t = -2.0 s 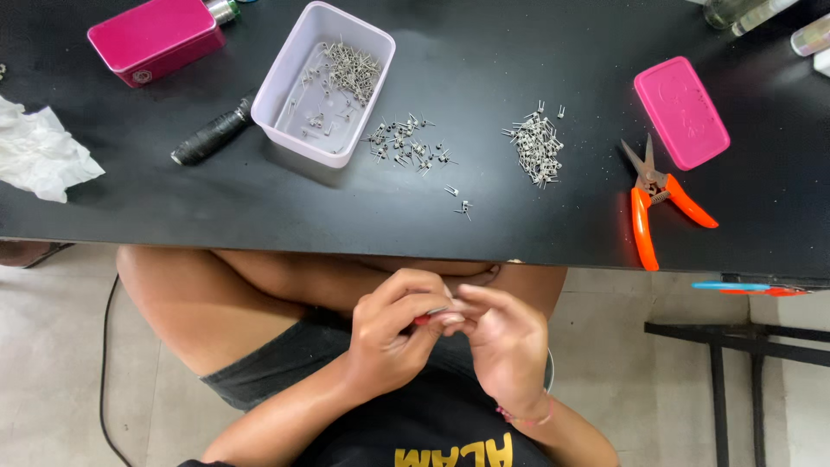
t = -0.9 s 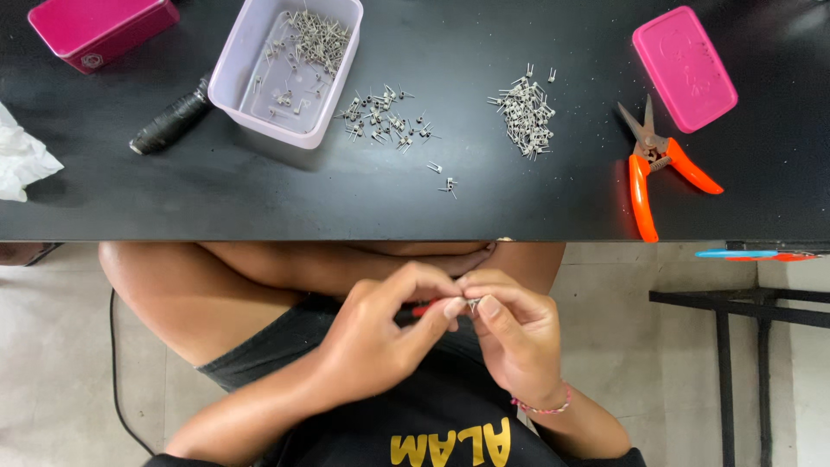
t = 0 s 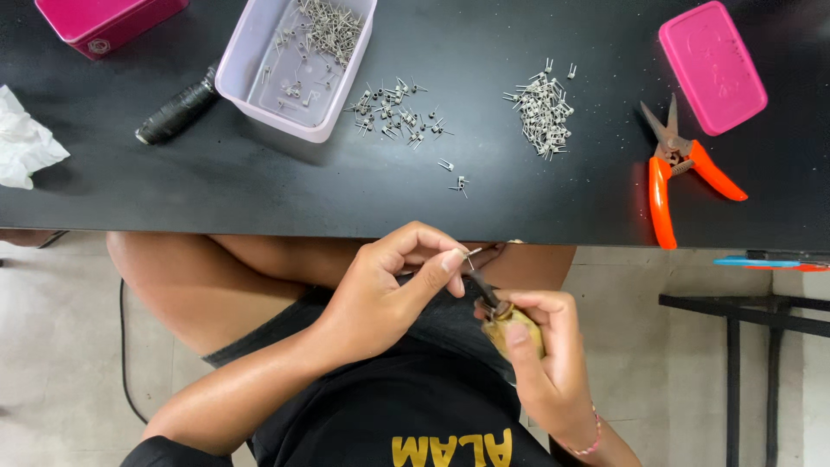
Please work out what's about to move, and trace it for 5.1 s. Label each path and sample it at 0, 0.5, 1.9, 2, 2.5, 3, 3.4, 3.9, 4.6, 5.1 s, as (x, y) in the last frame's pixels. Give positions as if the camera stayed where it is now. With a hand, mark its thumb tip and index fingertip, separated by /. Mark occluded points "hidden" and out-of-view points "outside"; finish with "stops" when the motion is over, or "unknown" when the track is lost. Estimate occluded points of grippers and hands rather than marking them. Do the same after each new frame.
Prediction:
red and black mini screwdriver: (456, 258) (451, 256) (445, 267) (447, 268) (450, 271) (449, 270) (425, 273) (447, 256) (440, 260) (428, 282)
small wire coil: (468, 257) (462, 255) (458, 263) (460, 263) (464, 269) (463, 266) (465, 262) (466, 255) (454, 258) (469, 274)
left hand: (457, 258)/(461, 266) (453, 258)/(458, 262) (442, 267)/(456, 264) (443, 265)/(456, 265) (444, 270)/(460, 267) (447, 269)/(461, 266) (446, 271)/(459, 251) (452, 254)/(455, 239) (434, 254)/(447, 249) (451, 288)/(438, 244)
right hand: (515, 326)/(511, 303) (502, 317)/(511, 309) (496, 321)/(503, 314) (493, 320)/(504, 315) (505, 321)/(512, 315) (504, 324)/(511, 318) (495, 329)/(520, 324) (496, 328)/(519, 328) (494, 330)/(513, 328) (505, 334)/(526, 325)

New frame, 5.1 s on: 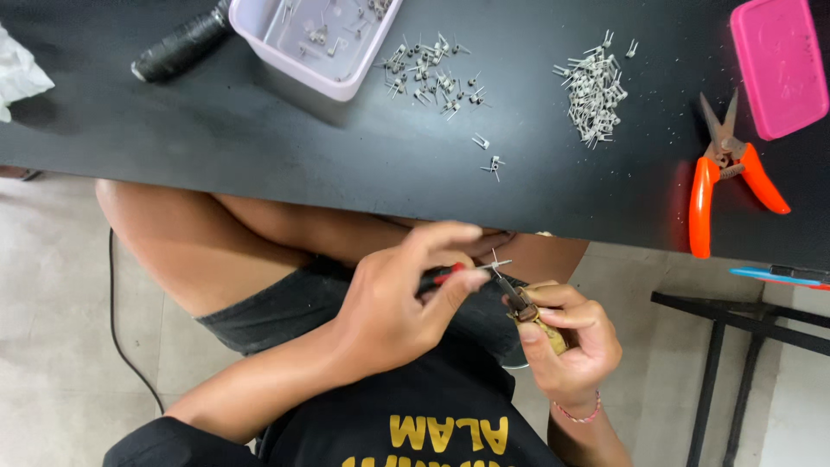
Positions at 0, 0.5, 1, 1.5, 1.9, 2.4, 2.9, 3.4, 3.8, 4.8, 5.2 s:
red and black mini screwdriver: (454, 271) (470, 272) (460, 269) (449, 267) (457, 265) (477, 258) (476, 259) (455, 266) (452, 272) (481, 334) (478, 330)
yellow-handled pliers: (528, 317) (525, 316) (527, 316) (528, 308) (526, 314) (526, 310) (524, 310) (533, 324) (531, 326) (532, 361) (525, 353)
small wire coil: (495, 265) (490, 266) (497, 265) (497, 254) (498, 260) (498, 254) (494, 255) (503, 267) (500, 266) (479, 338) (473, 331)
left hand: (479, 281)/(468, 230) (468, 256)/(500, 271) (490, 278)/(497, 248) (481, 269)/(475, 233) (486, 269)/(497, 241) (484, 267)/(486, 250) (475, 247)/(504, 252) (495, 265)/(491, 264) (484, 267)/(486, 259) (474, 326)/(473, 321) (468, 316)/(468, 322)
right hand: (526, 331)/(548, 323) (522, 328)/(543, 321) (525, 327)/(544, 322) (526, 315)/(544, 313) (522, 323)/(544, 319) (523, 318)/(542, 315) (521, 319)/(541, 315) (532, 335)/(552, 332) (533, 336)/(550, 333) (540, 378)/(549, 358) (526, 369)/(534, 355)

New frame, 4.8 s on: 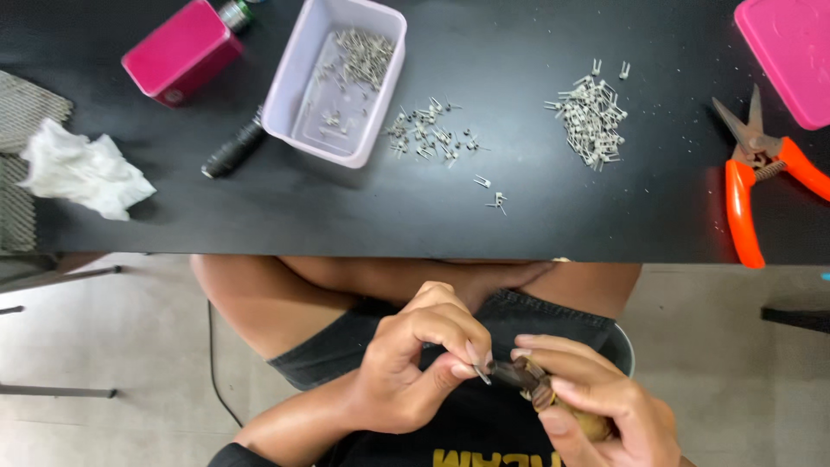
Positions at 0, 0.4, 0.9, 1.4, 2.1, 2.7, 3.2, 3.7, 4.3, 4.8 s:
red and black mini screwdriver: (475, 368) (476, 364) (475, 372) (467, 376) (432, 316) (439, 312) (438, 318) (432, 332) (445, 370) (445, 344)
yellow-handled pliers: (545, 394) (541, 386) (555, 382) (551, 369) (529, 367) (522, 364) (527, 359) (532, 372) (538, 448) (538, 435)
small wire coil: (482, 372) (480, 366) (480, 373) (485, 347) (490, 317) (495, 309) hidden hidden (473, 421) (484, 389)
left hand: (466, 361)/(468, 357) (463, 352)/(469, 357) (471, 364)/(477, 372) (483, 372)/(479, 384) (474, 311)/(473, 316) (480, 299)/(481, 313) (476, 306)/(477, 315) (478, 329)/(477, 337) (467, 409)/(481, 387) (463, 402)/(471, 367)
right hand: (553, 411)/(562, 391) (542, 403)/(549, 388) (553, 399)/(562, 385) (559, 379)/(564, 368) (541, 380)/(555, 370) (532, 381)/(548, 370) (539, 373)/(557, 362) (559, 383)/(561, 369) (489, 457)/(542, 444) (508, 407)/(538, 425)

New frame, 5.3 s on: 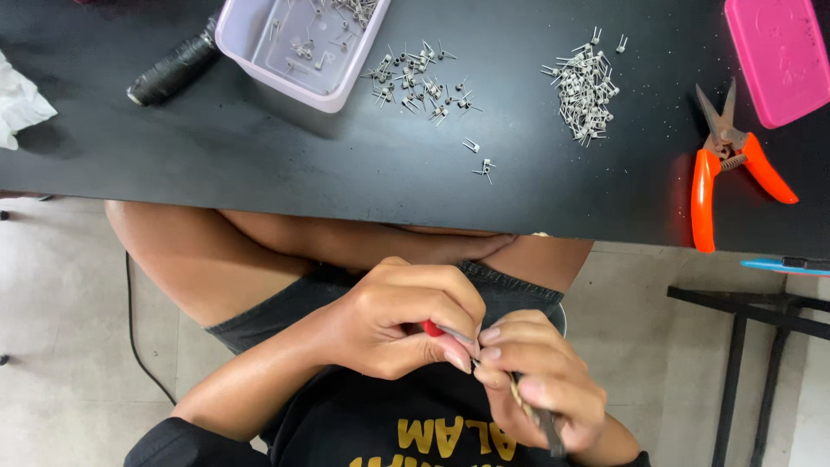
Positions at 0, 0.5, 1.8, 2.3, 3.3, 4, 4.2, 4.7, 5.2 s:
red and black mini screwdriver: (434, 330) (434, 341) (420, 328) (449, 302) (579, 187) (575, 187) (575, 186) (558, 181) (519, 193)
yellow-handled pliers: (532, 403) (532, 403) (518, 300) (515, 310) stops
orange-handled cutters: (728, 148) (728, 148) (728, 148) (728, 148) (600, 248) (595, 251) (593, 250) (652, 250) (746, 162)
small wire coil: (475, 362) (473, 392) (474, 361) (510, 328) (648, 178) (643, 180) (644, 179) (628, 172) (587, 176)
left hand: (469, 354)/(472, 351) (449, 368)/(470, 372) (468, 363)/(480, 346) (505, 327)/(508, 315) (630, 171)/(643, 181) (624, 172)/(630, 183) (625, 172)/(629, 184) (616, 172)/(615, 175) (517, 193)/(526, 191)
right hand: (491, 375)/(527, 388) (493, 401)/(522, 382) (504, 297)/(512, 279) (744, 180)/(796, 145) (612, 286)/(635, 223) (603, 287)/(628, 228) (603, 287)/(626, 226) (664, 280)/(708, 225) (722, 175)/(794, 128)

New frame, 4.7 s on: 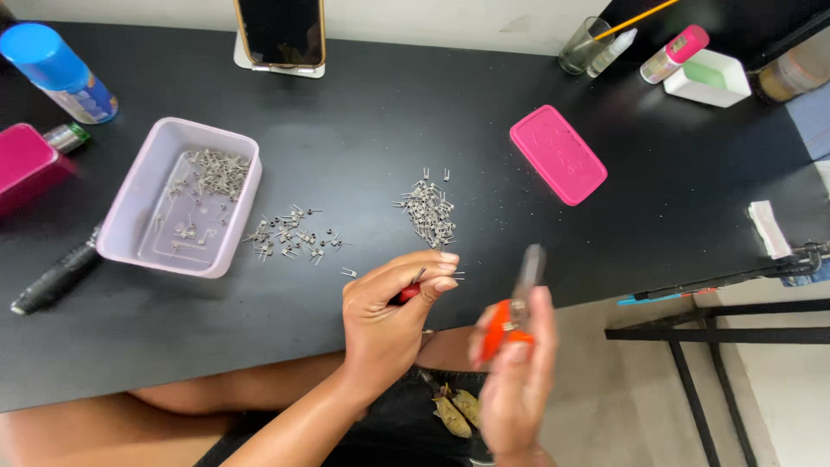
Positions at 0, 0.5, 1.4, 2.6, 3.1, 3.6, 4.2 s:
red and black mini screwdriver: (410, 293) (400, 301) (373, 403) (365, 403) (366, 409) (361, 413) (346, 416)
orange-handled cutters: (514, 323) (557, 238) stops
small wire coil: (456, 275) (436, 281) (406, 290) hidden hidden hidden hidden
small wire coil: (364, 285) (364, 285) (364, 285) (367, 294) (372, 291) (383, 307) (414, 394)
left hand: (448, 277)/(448, 279) (397, 303)/(406, 298) (397, 408)/(404, 401) (389, 409)/(394, 402) (391, 413)/(396, 408) (387, 416)/(394, 407) (389, 409)/(383, 386)
right hand: (518, 348)/(539, 294) (542, 253)/(566, 214) (425, 332)/(414, 314) (373, 300)/(369, 296) (386, 302)/(371, 296) (394, 304)/(381, 297) (414, 401)/(418, 390)

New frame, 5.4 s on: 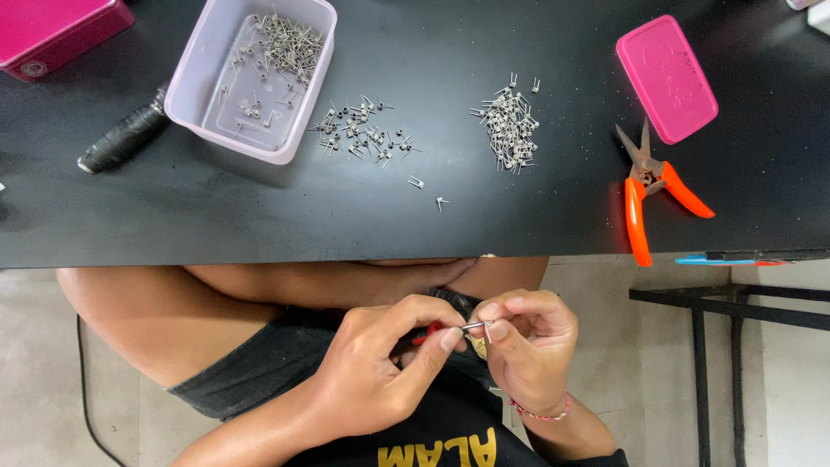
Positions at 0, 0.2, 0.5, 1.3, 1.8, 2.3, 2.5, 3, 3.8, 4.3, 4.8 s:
red and black mini screwdriver: (431, 332) (429, 333) (419, 324) (450, 285) (439, 277) (415, 282) (444, 268) (436, 286) (444, 287) (442, 285) (432, 282)
yellow-handled pliers: (477, 342) (477, 342) (477, 342) (507, 339) (489, 325) (483, 319) (479, 322) (482, 327) (473, 328) (478, 321) (483, 328)
small wire coil: (488, 326) (485, 327) (472, 321) (467, 284) (459, 272) (453, 269) (453, 272) (454, 280) (463, 283) (460, 280) (460, 276)
left hand: (453, 334)/(458, 329) (455, 331)/(459, 329) (465, 319)/(450, 315) (459, 279)/(464, 281) (446, 272)/(450, 274) (445, 279)/(439, 230) (433, 276)/(445, 258) (438, 287)/(452, 279) (441, 288)/(455, 285) (439, 287)/(449, 285) (444, 291)/(448, 266)
right hand: (492, 327)/(509, 307) (490, 329)/(507, 311) (482, 324)/(484, 314) (527, 353)/(526, 328) (501, 333)/(509, 322) (488, 334)/(501, 325) (489, 336)/(500, 331) (500, 336)/(509, 325) (509, 335)/(511, 325) (500, 335)/(506, 330) (488, 342)/(512, 338)

